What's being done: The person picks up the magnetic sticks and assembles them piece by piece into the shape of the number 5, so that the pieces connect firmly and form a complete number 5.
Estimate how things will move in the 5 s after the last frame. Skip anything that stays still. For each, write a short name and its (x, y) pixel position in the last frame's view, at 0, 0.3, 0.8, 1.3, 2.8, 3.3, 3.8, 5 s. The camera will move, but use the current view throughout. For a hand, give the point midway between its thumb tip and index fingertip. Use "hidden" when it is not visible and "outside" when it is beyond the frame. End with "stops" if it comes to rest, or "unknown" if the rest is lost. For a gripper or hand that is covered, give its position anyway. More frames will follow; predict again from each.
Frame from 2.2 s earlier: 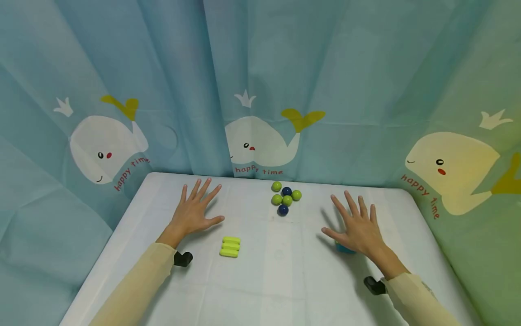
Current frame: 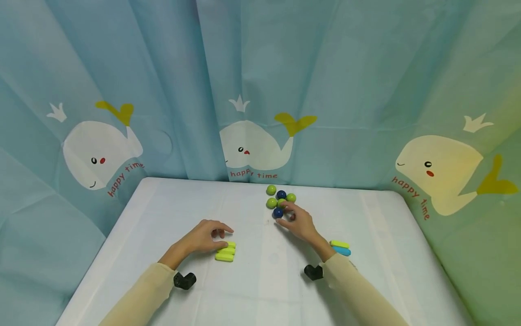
dark blue magnetic ball: (278, 213) (278, 212) (278, 214) (282, 217) (294, 231) stops
lime green magnetic stick: (228, 244) (229, 243) (228, 241) (228, 240) (268, 229) (278, 231) (281, 231) (282, 232)
left hand: (240, 239) (241, 240) (241, 241) (240, 242) (281, 230) (291, 232) (293, 232) (286, 215)
right hand: (289, 212) (287, 213) (288, 213) (292, 217) (304, 232) stops

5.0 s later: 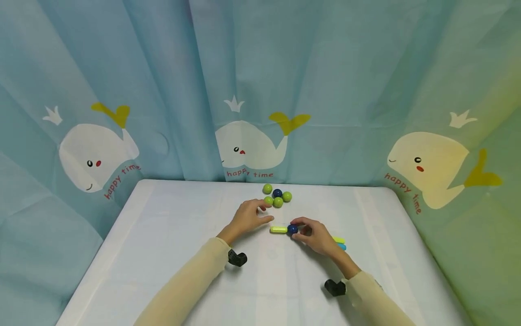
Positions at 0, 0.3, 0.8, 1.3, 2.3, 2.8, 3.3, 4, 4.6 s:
green magnetic ball: (269, 201) (269, 201) (268, 202) (267, 202) (260, 212) (261, 221) (264, 223) stops
left hand: (282, 213) (278, 200) (281, 202) (280, 202) (273, 212) (273, 223) (277, 225) stops

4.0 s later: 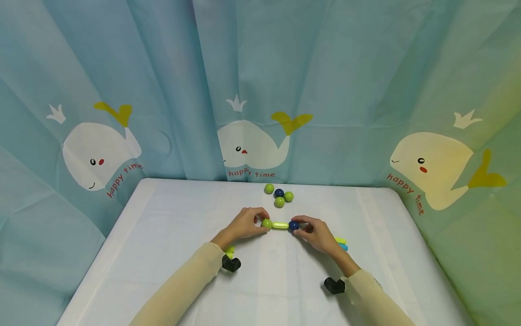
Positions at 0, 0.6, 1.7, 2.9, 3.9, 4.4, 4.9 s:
dark blue magnetic ball: (294, 225) (293, 226) (288, 224) (281, 219) (279, 214) stops
lime green magnetic stick: (280, 225) (279, 226) (275, 224) (268, 220) (266, 214) stops
green magnetic ball: (267, 224) (266, 224) (262, 223) (255, 218) (254, 213) stops
left hand: (279, 225) (278, 225) (273, 223) (266, 218) (259, 213) (246, 228) (238, 241)
right hand: (303, 226) (303, 227) (298, 224) (291, 219) (290, 214) stops

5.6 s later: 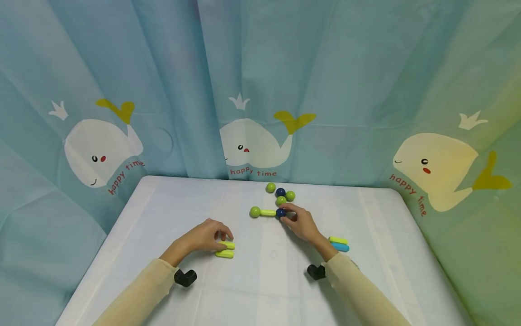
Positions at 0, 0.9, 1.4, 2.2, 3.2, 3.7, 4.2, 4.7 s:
lime green magnetic stick: (226, 244) (228, 239) (233, 228) (246, 225) (253, 223) stops
left hand: (239, 243) (242, 242) (245, 229) (258, 223) (264, 220) stops

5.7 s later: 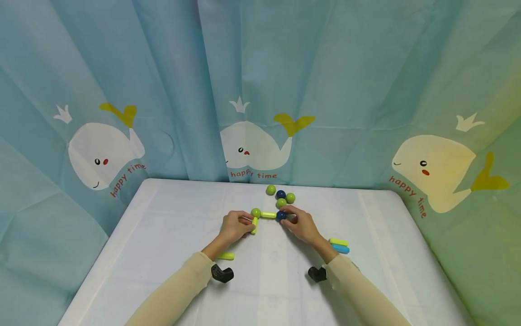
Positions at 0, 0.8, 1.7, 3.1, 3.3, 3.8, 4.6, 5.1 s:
green magnetic ball: (271, 190) (271, 190) (271, 190) (268, 191) (267, 192) (263, 190) (248, 209) (248, 230)
left hand: (264, 224) (261, 218) (275, 192) (280, 192) (279, 192) (275, 192) (259, 210) (261, 232)

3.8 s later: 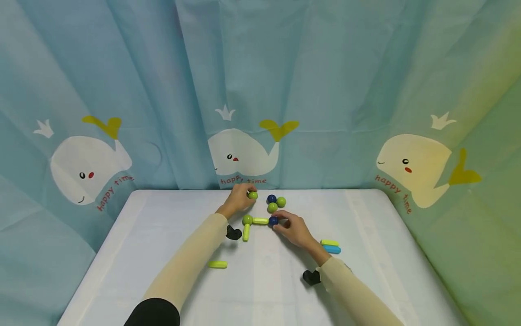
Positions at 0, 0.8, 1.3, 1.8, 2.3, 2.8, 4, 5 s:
green magnetic ball: (253, 195) (238, 214) (240, 236) (241, 243) stops
left hand: (266, 196) (250, 214) (252, 237) (253, 244) stops
right hand: (283, 222) (283, 221) (283, 220) (283, 219) (284, 219) (286, 211) (258, 228) (257, 230)

